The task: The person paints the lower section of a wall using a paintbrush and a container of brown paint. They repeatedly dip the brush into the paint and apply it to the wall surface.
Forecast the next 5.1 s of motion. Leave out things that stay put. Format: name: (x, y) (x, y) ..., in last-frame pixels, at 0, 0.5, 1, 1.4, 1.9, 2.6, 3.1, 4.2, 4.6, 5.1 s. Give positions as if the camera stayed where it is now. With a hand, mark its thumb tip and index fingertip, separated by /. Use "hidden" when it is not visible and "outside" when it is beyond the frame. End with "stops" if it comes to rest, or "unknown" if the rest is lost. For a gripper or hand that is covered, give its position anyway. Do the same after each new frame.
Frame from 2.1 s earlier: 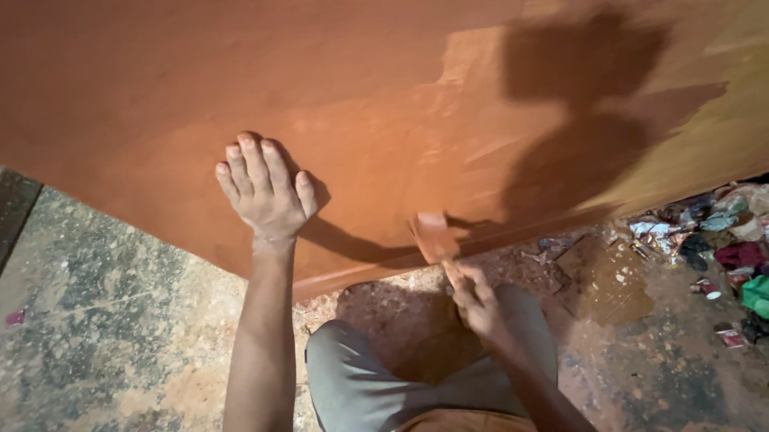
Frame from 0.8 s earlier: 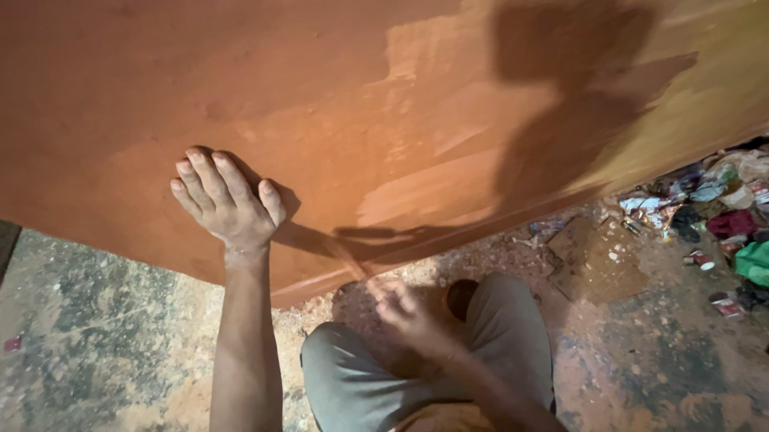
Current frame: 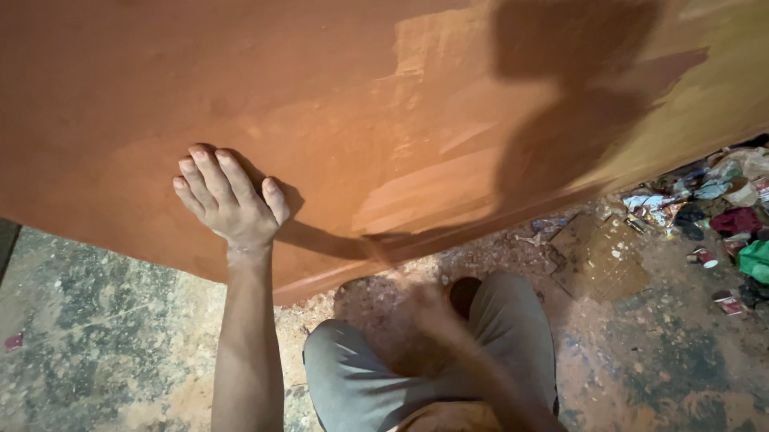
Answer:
paint-covered flat paintbrush: (387, 259) (441, 230) (413, 215) (456, 173) (400, 237) (462, 201) (472, 211) (366, 270) (503, 229) (414, 276)
right hand: (402, 296)/(398, 284) (452, 263)/(444, 235) (422, 261)/(425, 231) (481, 232)/(472, 205) (422, 269)/(412, 254) (468, 242)/(473, 212) (462, 246)/(465, 235) (379, 305)/(379, 293) (480, 258)/(486, 244) (413, 305)/(414, 283)

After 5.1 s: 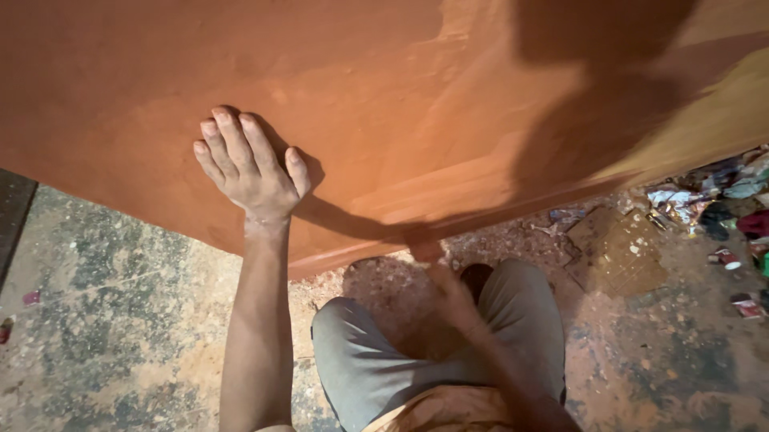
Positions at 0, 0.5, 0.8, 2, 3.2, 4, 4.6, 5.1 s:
paint-covered flat paintbrush: (430, 257) (413, 202) (409, 271) (457, 193) (495, 210) (529, 200) (662, 148) (578, 210)
right hand: (428, 285)/(429, 263) (421, 268)/(421, 242) (410, 293)/(410, 268) (486, 264)/(478, 221) (499, 246)/(503, 229) (531, 232)/(538, 219) (640, 204)/(654, 179) (548, 245)/(555, 232)

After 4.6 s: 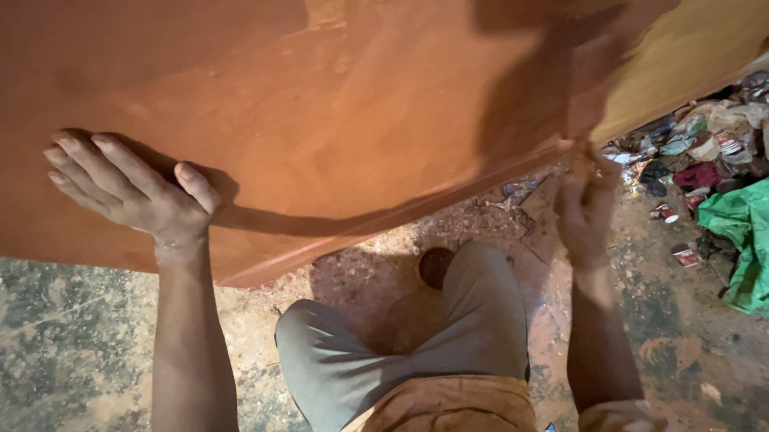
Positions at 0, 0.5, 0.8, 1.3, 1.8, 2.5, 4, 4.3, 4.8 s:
paint-covered flat paintbrush: (580, 124) (521, 190) (367, 259) (455, 209) (457, 207) (439, 201) (340, 247) (355, 254) (369, 216)
left hand: (174, 166)/(103, 139) (173, 171)/(99, 145) (173, 174)/(100, 147) (167, 177)/(93, 149) (166, 176)/(89, 149) (171, 178)/(95, 151) (173, 191)/(110, 164) (168, 191)/(99, 164) (170, 186)/(100, 161)
right hand: (567, 184)/(578, 156) (497, 230)/(503, 216) (392, 268)/(389, 258) (424, 253)/(421, 239) (470, 238)/(471, 228) (448, 238)/(447, 221) (355, 287)/(354, 266) (364, 283)/(356, 262) (382, 260)/(382, 239)

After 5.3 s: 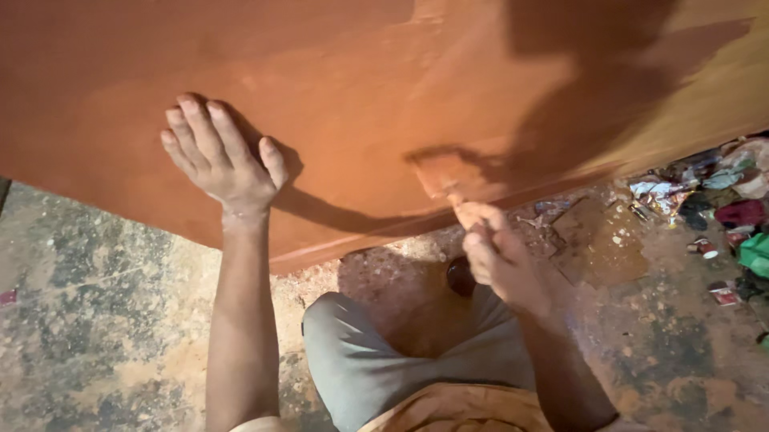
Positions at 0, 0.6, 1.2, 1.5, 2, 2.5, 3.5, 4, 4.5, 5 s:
paint-covered flat paintbrush: (451, 190) (454, 233) (473, 197) (480, 208) (495, 200) (593, 141) (431, 230) (429, 245) (427, 223) (430, 245)
left hand: (261, 138)/(210, 103) (256, 137)/(206, 103) (252, 136)/(202, 101) (253, 134)/(205, 101) (255, 128)/(207, 96) (259, 126)/(211, 92) (259, 117)/(208, 81) (332, 216)/(297, 196) (356, 243)/(336, 220) (354, 242)/(335, 218)
right hand: (474, 249)/(464, 220) (457, 255)/(456, 245) (474, 235)/(479, 223) (486, 236)/(488, 228) (498, 230)/(505, 216) (575, 199)/(590, 177) (442, 251)/(439, 251) (428, 274)/(431, 258) (441, 267)/(441, 247) (433, 275)/(435, 257)

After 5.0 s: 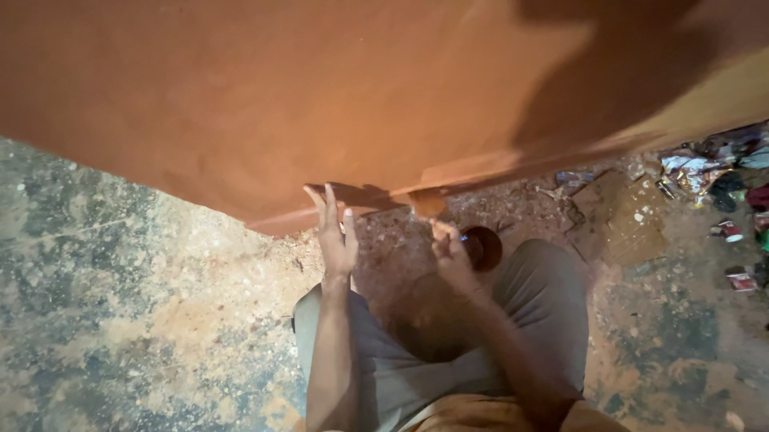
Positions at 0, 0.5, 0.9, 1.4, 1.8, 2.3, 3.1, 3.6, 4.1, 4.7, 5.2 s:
paint-covered flat paintbrush: (430, 211) (443, 198) (473, 183) (470, 205) (520, 165) (558, 159) (521, 208) (497, 199) (514, 179) (505, 189) (366, 232)
left hand: (347, 211)/(325, 183) (348, 210)/(324, 184) (345, 209)/(319, 185) (342, 209)/(317, 186) (341, 208)/(315, 185) (346, 211)/(321, 183) (352, 212)/(324, 179) (358, 209)/(327, 174) (327, 204)/(287, 173) (308, 200)/(275, 174) (224, 212)/(210, 201)
right hand: (433, 244)/(436, 224) (445, 234)/(454, 216) (482, 228)/(485, 208) (478, 232)/(482, 215) (522, 213)/(532, 195) (557, 211)/(560, 190) (536, 232)/(534, 212) (512, 238)/(516, 216) (512, 221)/(517, 206) (467, 232)/(473, 211) (374, 263)/(377, 245)

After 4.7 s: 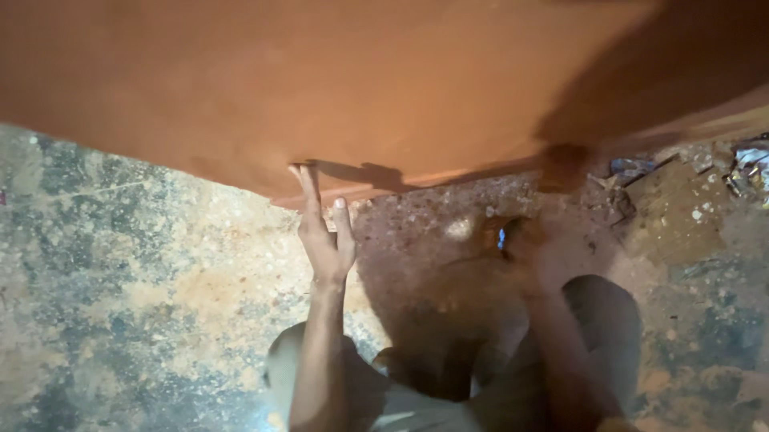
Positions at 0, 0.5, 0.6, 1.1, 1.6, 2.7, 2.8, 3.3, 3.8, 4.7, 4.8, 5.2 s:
paint-covered flat paintbrush: (556, 186) (390, 216) (440, 204) (370, 237) (380, 246) (328, 221) (312, 210) (353, 239) (407, 206) (419, 204) (420, 228) (458, 206)
left hand: (337, 200)/(299, 167) (240, 200)/(225, 185) (241, 201)/(225, 185) (245, 203)/(226, 190) (230, 210)/(226, 189) (216, 206)/(217, 180) (215, 207)/(217, 180) (225, 206)/(226, 183) (231, 201)/(216, 189) (288, 205)/(264, 181) (294, 204)/(268, 180) (311, 204)/(265, 181)
right hand: (506, 230)/(515, 206) (398, 251)/(401, 230) (436, 235)/(441, 217) (384, 266)/(387, 256) (383, 265)/(387, 252) (342, 246)/(344, 223) (339, 251)/(340, 223) (358, 263)/(354, 243) (404, 261)/(418, 235) (425, 242)/(433, 223) (422, 242)/(429, 224) (460, 254)/(475, 233)

